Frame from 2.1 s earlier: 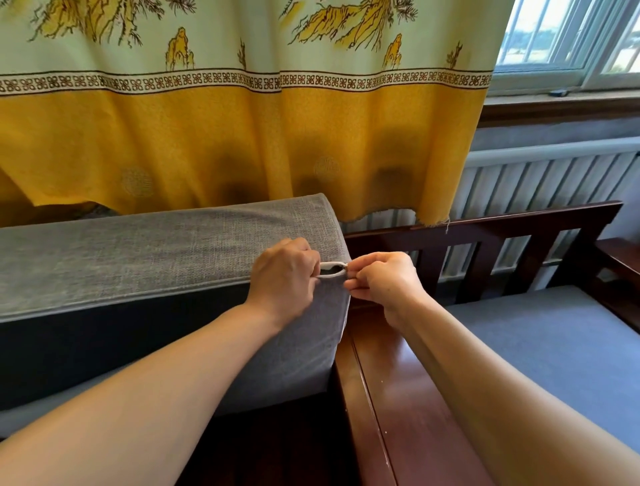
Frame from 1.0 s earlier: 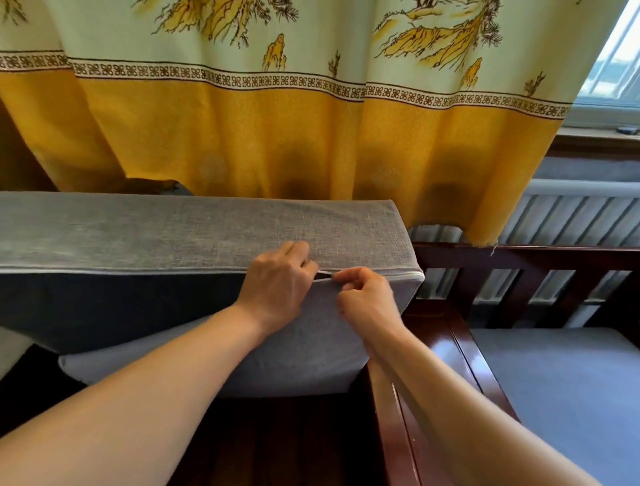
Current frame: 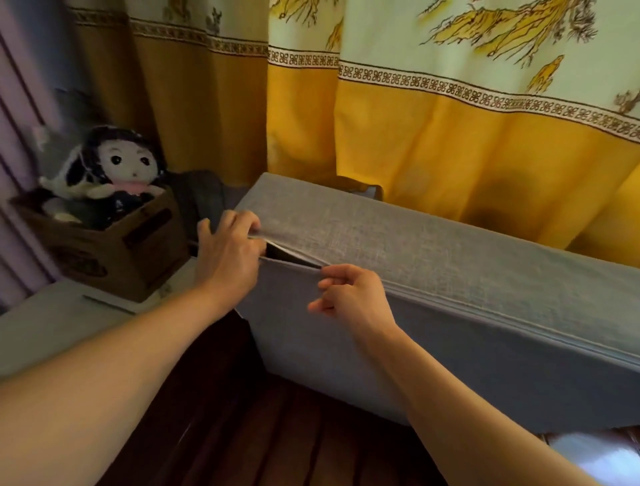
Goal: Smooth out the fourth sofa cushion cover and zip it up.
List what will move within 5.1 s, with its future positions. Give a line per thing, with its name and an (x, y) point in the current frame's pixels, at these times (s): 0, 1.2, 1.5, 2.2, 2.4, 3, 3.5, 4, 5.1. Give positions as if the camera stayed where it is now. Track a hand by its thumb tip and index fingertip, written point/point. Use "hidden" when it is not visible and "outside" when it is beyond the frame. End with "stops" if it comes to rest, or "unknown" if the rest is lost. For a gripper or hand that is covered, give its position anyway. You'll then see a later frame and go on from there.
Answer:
square sofa cushion with grey zippered cover: (420, 311) (332, 281) (328, 278) (331, 280) (331, 279) (314, 279) (320, 286) (312, 306) (321, 291)
left hand: (246, 260)/(252, 258) (239, 244)/(227, 240) (236, 240)/(218, 240) (234, 236)/(237, 242) (224, 241)/(227, 239) (227, 240)/(226, 241) (230, 268)/(235, 277) (233, 291)/(237, 292) (225, 253)/(242, 254)
right hand: (332, 295)/(317, 276) (244, 239)/(245, 233) (245, 247)/(240, 237) (239, 239)/(243, 241) (249, 241)/(240, 242) (239, 245)/(234, 239) (241, 243)/(227, 234) (245, 298)/(227, 272) (234, 279)/(222, 241)

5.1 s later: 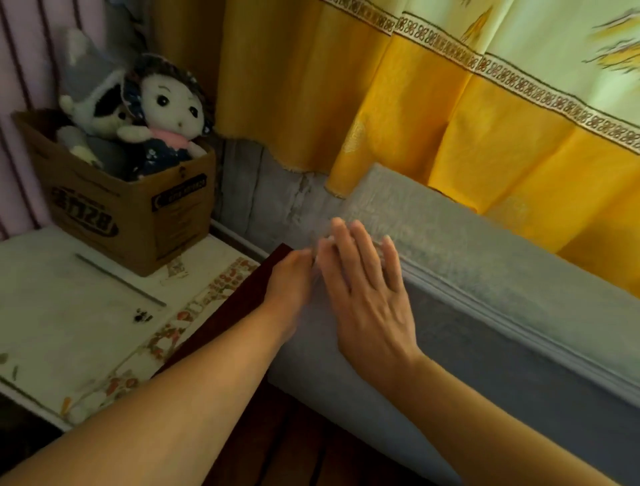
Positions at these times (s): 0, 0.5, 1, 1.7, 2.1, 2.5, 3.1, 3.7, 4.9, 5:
square sofa cushion with grey zippered cover: (465, 336) (527, 349) (532, 378) outside outside outside outside outside outside outside
left hand: (313, 248)/(332, 255) (497, 319)/(517, 251) (523, 394)/(583, 318) outside outside outside outside outside outside outside
right hand: (349, 292)/(334, 236) (515, 386)/(536, 300) (608, 447)/outside outside outside outside outside outside outside outside

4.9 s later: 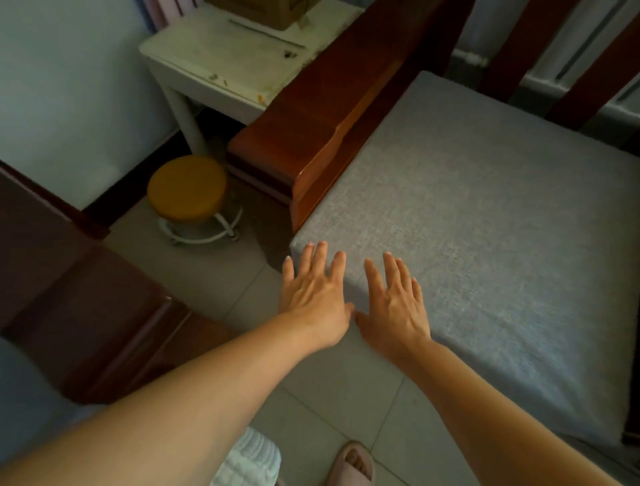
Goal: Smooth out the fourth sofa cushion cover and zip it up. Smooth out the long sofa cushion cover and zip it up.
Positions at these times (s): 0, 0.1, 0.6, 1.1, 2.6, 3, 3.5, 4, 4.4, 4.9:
long grey sofa cushion cover: (25, 401) (25, 401) (25, 401) (25, 401) outside outside outside outside outside outside
left hand: (353, 295)/(339, 239) (336, 296)/(321, 233) (182, 387)/(129, 308) outside outside outside outside outside outside outside
right hand: (350, 300)/(370, 249) (333, 305)/(351, 252) (182, 369)/(185, 287) (89, 473)/(42, 390) (239, 466)/(201, 466) (209, 482)/(213, 478) outside outside outside (243, 485)/outside

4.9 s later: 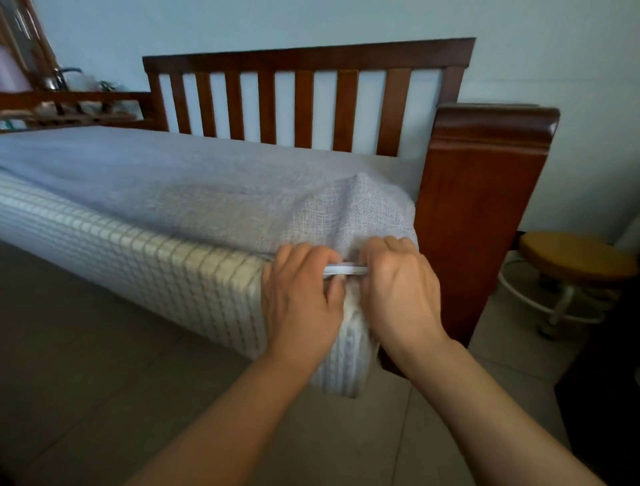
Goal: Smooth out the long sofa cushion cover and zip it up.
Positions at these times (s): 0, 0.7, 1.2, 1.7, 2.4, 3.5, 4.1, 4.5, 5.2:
long grey sofa cushion cover: (200, 190) (216, 202) (229, 214) (222, 214) (231, 239) (221, 248) (211, 242) (188, 241) (193, 232)
left hand: (339, 276)/(340, 266) (346, 342)/(331, 314) (345, 335)/(338, 313) (329, 330)/(337, 332) (321, 379)/(326, 394) (309, 375)/(315, 372) (316, 380)/(310, 380) (256, 354)/(263, 358) (329, 279)/(334, 254)
right hand: (372, 274)/(367, 269) (379, 316)/(371, 317) (379, 286)/(364, 316) (380, 280)/(376, 303) (366, 378)/(351, 377) (353, 390)/(351, 394) (350, 399)/(347, 399) (307, 379)/(305, 364) (364, 294)/(383, 262)

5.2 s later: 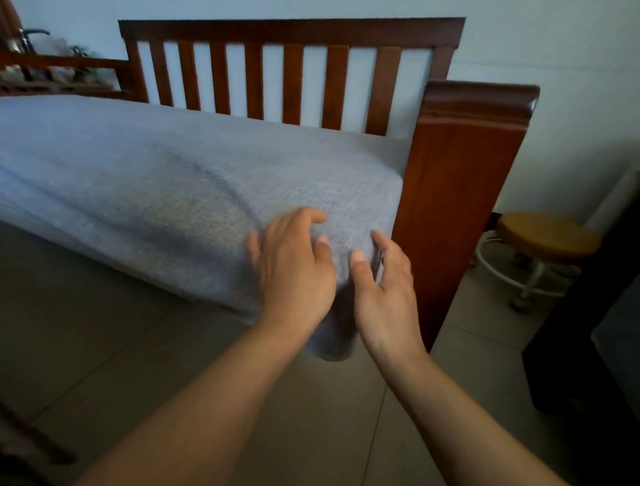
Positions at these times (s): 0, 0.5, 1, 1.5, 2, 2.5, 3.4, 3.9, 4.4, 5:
long grey sofa cushion cover: (185, 195) (214, 191) (238, 153) (219, 87) (191, 112) (188, 119) (112, 109) (85, 101) (75, 107) (106, 107)
left hand: (322, 238)/(326, 216) (348, 228)/(362, 210) (364, 209)/(359, 181) (312, 221)/(322, 186) (255, 189)/(259, 164) (168, 170)/(153, 151) (24, 199)/(33, 201) outside (6, 166)/outside (41, 159)/(30, 174)
right hand: (354, 253)/(372, 225) (368, 245)/(382, 223) (372, 227)/(384, 194) (376, 220)/(362, 183) (286, 184)/(299, 164) (184, 171)/(183, 154) (85, 180)/(95, 152) (54, 162)/(66, 135) (29, 160)/(48, 135) (57, 149)/(84, 129)

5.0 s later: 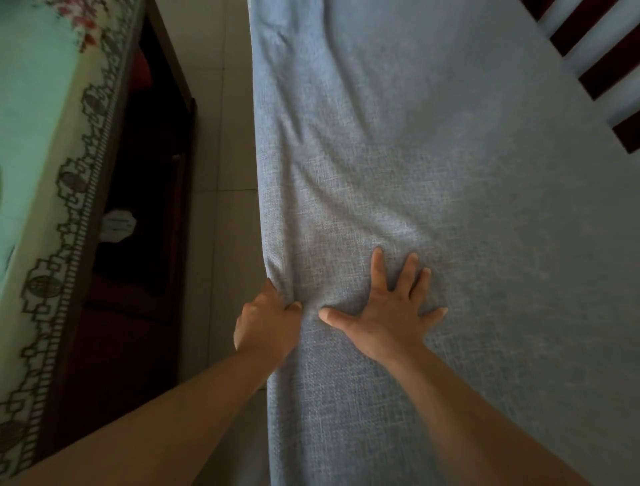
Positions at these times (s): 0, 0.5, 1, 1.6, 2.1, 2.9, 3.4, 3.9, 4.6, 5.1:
long grey sofa cushion cover: (440, 230) (428, 191) (402, 134) (422, 112) (467, 112) (436, 89) (399, 106) (390, 55) (388, 24) outside
left hand: (297, 296)/(281, 292) (289, 225)/(268, 217) (290, 122)/(270, 127) (300, 108)/(286, 120) (350, 105)/(335, 115) (328, 119)/(311, 105) (314, 152)/(308, 145) (313, 72)/(317, 82) (304, 33)/(299, 33) (309, 11)/(320, 2)
right hand: (317, 309)/(382, 244) (332, 256)/(371, 207) (318, 172)/(363, 115) (337, 157)/(387, 101) (387, 150)/(432, 98) (342, 106)/(358, 88) (321, 152)/(325, 107) (318, 71)/(332, 56) (315, 25)/(322, 7) (326, 20)/outside

